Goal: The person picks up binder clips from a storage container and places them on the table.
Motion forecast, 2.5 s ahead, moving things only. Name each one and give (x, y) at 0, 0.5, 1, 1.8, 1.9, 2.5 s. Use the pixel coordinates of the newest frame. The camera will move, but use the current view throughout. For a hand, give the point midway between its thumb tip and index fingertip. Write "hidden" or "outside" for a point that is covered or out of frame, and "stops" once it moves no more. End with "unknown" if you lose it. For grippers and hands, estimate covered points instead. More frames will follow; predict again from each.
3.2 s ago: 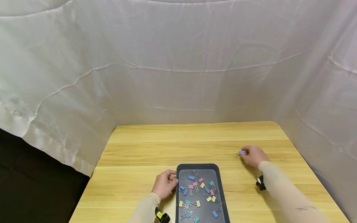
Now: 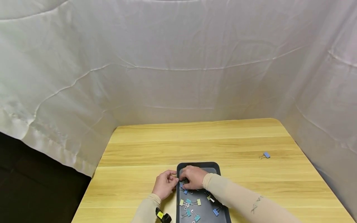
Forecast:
small blue binder clip: (182, 186) (182, 187) (182, 187) (185, 172) (188, 169) (210, 154)
right hand: (182, 184) (184, 188) (183, 187) (186, 173) (188, 169) (209, 155)

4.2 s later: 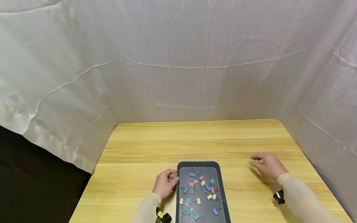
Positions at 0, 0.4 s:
right hand: (251, 160) (230, 154)

